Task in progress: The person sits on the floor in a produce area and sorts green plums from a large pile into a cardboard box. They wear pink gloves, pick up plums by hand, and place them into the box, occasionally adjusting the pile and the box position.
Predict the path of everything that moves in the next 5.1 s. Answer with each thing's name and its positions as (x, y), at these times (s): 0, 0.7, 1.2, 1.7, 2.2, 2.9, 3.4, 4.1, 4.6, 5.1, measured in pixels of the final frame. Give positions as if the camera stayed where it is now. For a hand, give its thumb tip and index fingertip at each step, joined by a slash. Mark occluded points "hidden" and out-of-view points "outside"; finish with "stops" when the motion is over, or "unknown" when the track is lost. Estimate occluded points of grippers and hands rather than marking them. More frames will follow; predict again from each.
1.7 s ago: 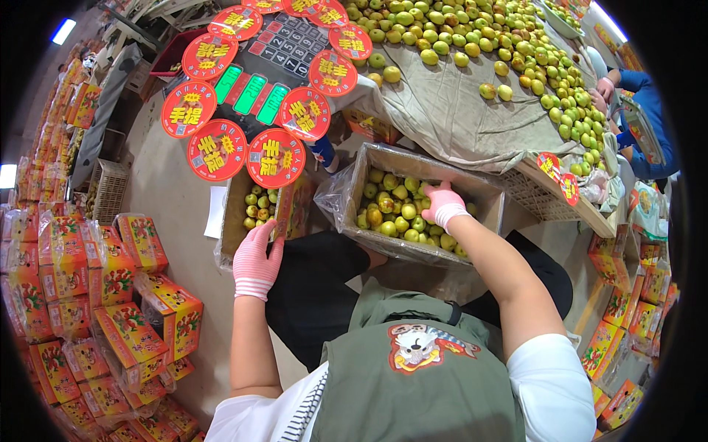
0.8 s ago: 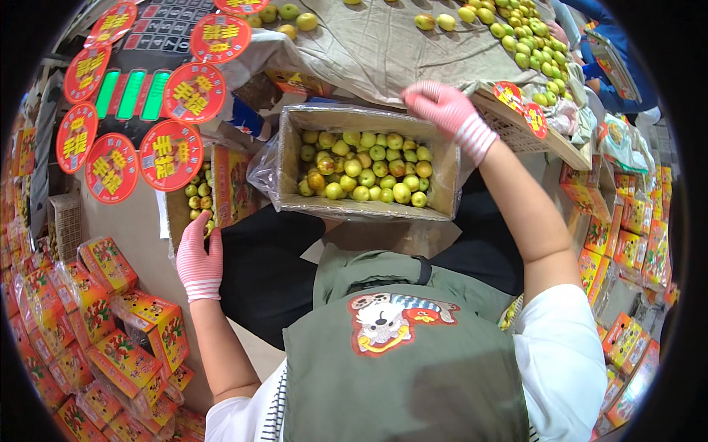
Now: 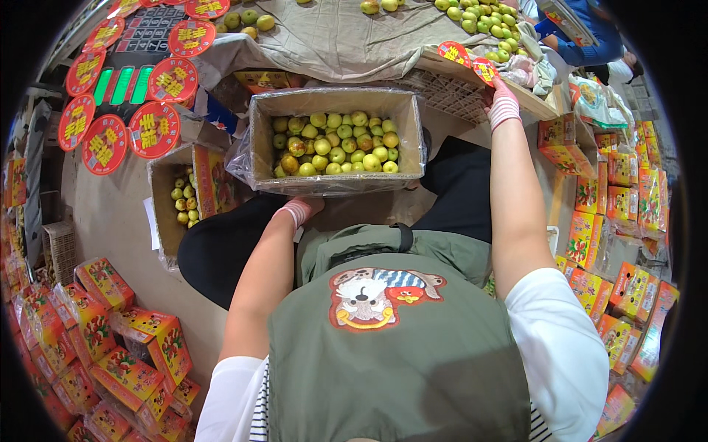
plastic-lined cardboard box full of plums: (335, 141) (346, 137) (346, 135) (347, 133) (341, 132) (415, 132) (505, 166) (548, 164) stops
round red sticker: (486, 72) (340, 200) (348, 184) hidden hidden hidden hidden hidden hidden hidden
left hand: (322, 202)/(321, 194) (324, 160)/(316, 120) (334, 174)/(340, 140) (325, 170)/(340, 147) (331, 167)/(331, 164) (412, 166)/(409, 160) (359, 227)/(362, 209) (397, 239)/(409, 222) (381, 248)/(393, 229) (356, 290)/(374, 270)
right hand: (492, 73)/(489, 78) (349, 193)/(351, 191) (352, 178)/(355, 178) (342, 183)/(334, 177) (399, 144)/(399, 152) (453, 129)/(450, 130) (539, 174)/(539, 179) (494, 228)/(491, 229) (508, 251)/(505, 253) (533, 230)/(530, 226)

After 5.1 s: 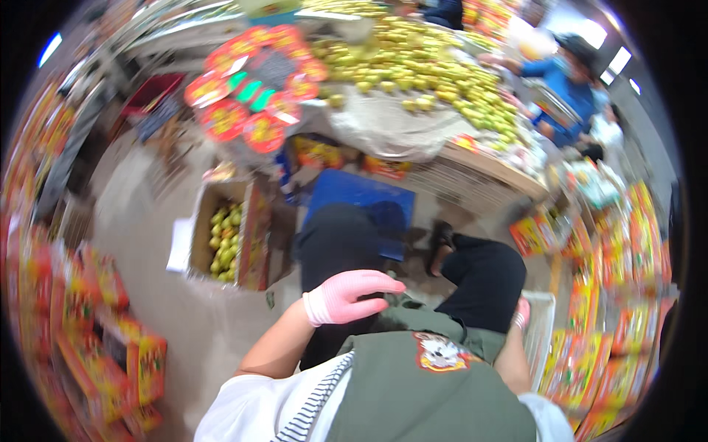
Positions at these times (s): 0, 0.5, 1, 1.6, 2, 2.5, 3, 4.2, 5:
orange printed carton with clear plastic liner: (96, 355) (96, 355) (96, 355) (101, 357) (105, 349) (127, 293) (130, 224) (373, 216) (392, 194)
left hand: (391, 303)/(408, 288) (253, 348)/(247, 343) (155, 364)/(143, 360) (96, 359)/(88, 362) (103, 366)/(99, 369) (113, 339)/(107, 343) (120, 296)/(109, 299) (317, 259)/(317, 255) (367, 204)/(361, 194)
right hand: (544, 310)/(542, 308) (544, 171)/(543, 164) (511, 160)/(512, 153) (524, 221)/(524, 212) (470, 201)/(468, 193) (377, 168)/(371, 161) (391, 202)/(388, 199) (434, 199)/(422, 193) (456, 126)/(447, 120)

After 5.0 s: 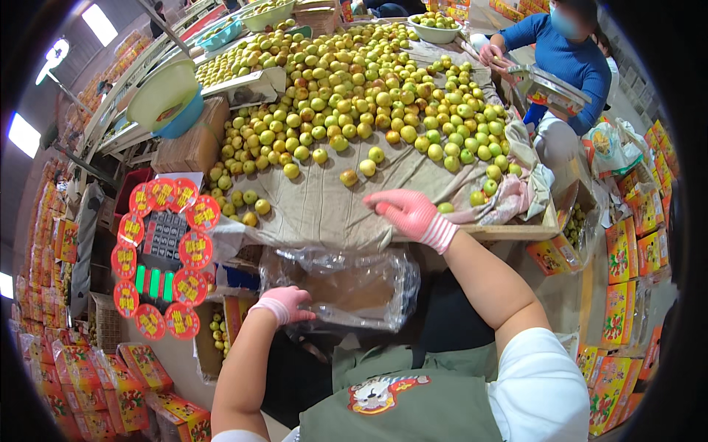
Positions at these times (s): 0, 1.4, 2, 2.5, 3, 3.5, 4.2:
heap of green plums: (354, 99) (348, 118) (371, 144) (372, 155) (357, 171) (358, 153) (361, 154)
left hand: (310, 315)/(306, 299) (309, 82)/(297, 91) (359, 98)/(360, 102) (357, 120)/(362, 121) (314, 91)/(295, 99) (339, 96)/(334, 91) (310, 179)/(304, 159)
right hand: (380, 208)/(369, 198) (379, 61)/(384, 69) (368, 97)/(368, 100) (395, 117)/(388, 123) (364, 67)/(374, 69) (346, 85)/(354, 93) (455, 131)/(453, 117)

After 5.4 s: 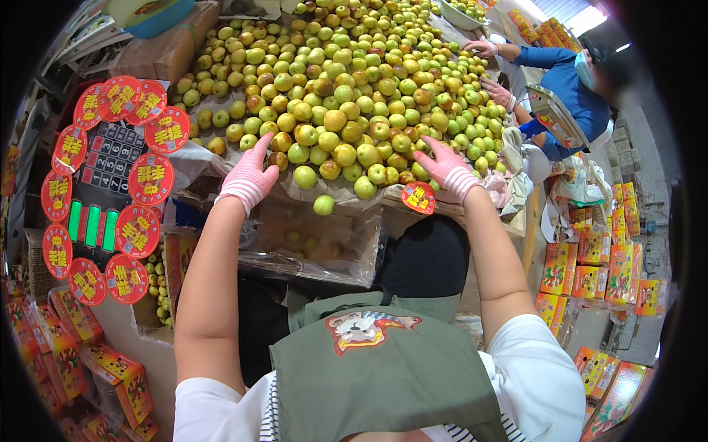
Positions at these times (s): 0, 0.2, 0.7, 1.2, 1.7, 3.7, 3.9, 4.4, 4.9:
heap of green plums: (348, 110) (339, 110) (339, 107) (352, 104) (343, 104) (314, 90) (313, 92) (299, 78) (283, 94)
left hand: (275, 168)/(267, 133) (281, 157)/(270, 125) (285, 158)/(274, 131) (284, 160)/(275, 131) (274, 151)/(272, 130) (273, 154)/(264, 125) (275, 149)/(264, 119) (281, 155)/(277, 129) (261, 145)/(249, 121)
right hand: (409, 152)/(418, 130) (365, 151)/(381, 123) (395, 150)/(394, 129) (421, 170)/(431, 145) (345, 167)/(350, 138) (390, 137)/(391, 115) (363, 170)/(368, 140) (327, 59)/(329, 52) (282, 82)/(289, 73)

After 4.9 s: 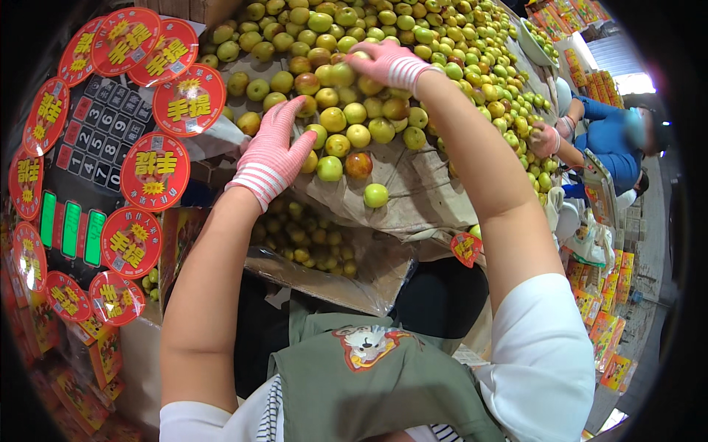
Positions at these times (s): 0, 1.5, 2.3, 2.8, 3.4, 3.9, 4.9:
heap of green plums: (348, 77) (377, 71) (377, 71) (372, 79) (380, 75) stops
pair of yellow-green plums: hidden hidden hidden (282, 156) (299, 166) (295, 175) (213, 321)
left hand: (308, 133)/(298, 98) (360, 202)/(363, 166) (289, 115)/(285, 115) (289, 129)/(282, 99) (310, 169)/(311, 133) (306, 170)/(316, 139) (196, 337)/(214, 275)
right hand: (347, 62)/(355, 51) (429, 160)/(417, 137) (422, 134)/(416, 117) (369, 119)/(381, 95) (364, 188)/(356, 157) (361, 200)/(353, 166) (382, 282)/(383, 229)

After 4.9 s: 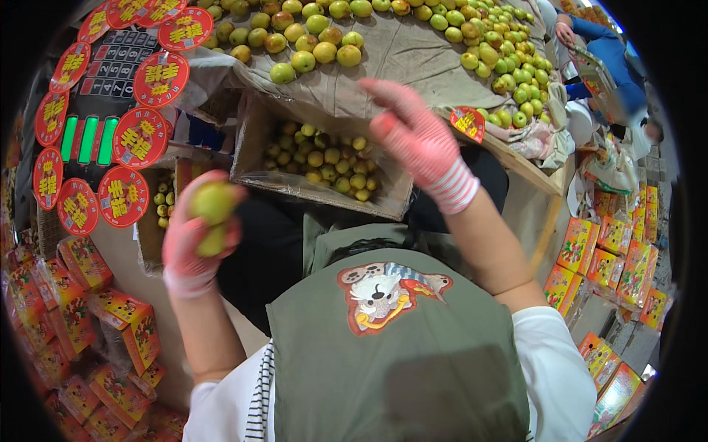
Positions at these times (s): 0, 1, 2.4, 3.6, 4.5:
yellow-green plum: hidden hidden (266, 174) (299, 183) (235, 249)
green plum with brown blush: hidden hidden hidden (317, 165) (247, 228)
left hand: (192, 225)/(215, 176) (271, 186)/(277, 165) (274, 188)/(260, 155) (319, 186)/(305, 153) (259, 246)/(232, 210)
right hand: (370, 131)/(362, 91) (343, 169)/(327, 159) (337, 190)/(322, 177) (334, 138)/(312, 140) (286, 171)/(275, 161)

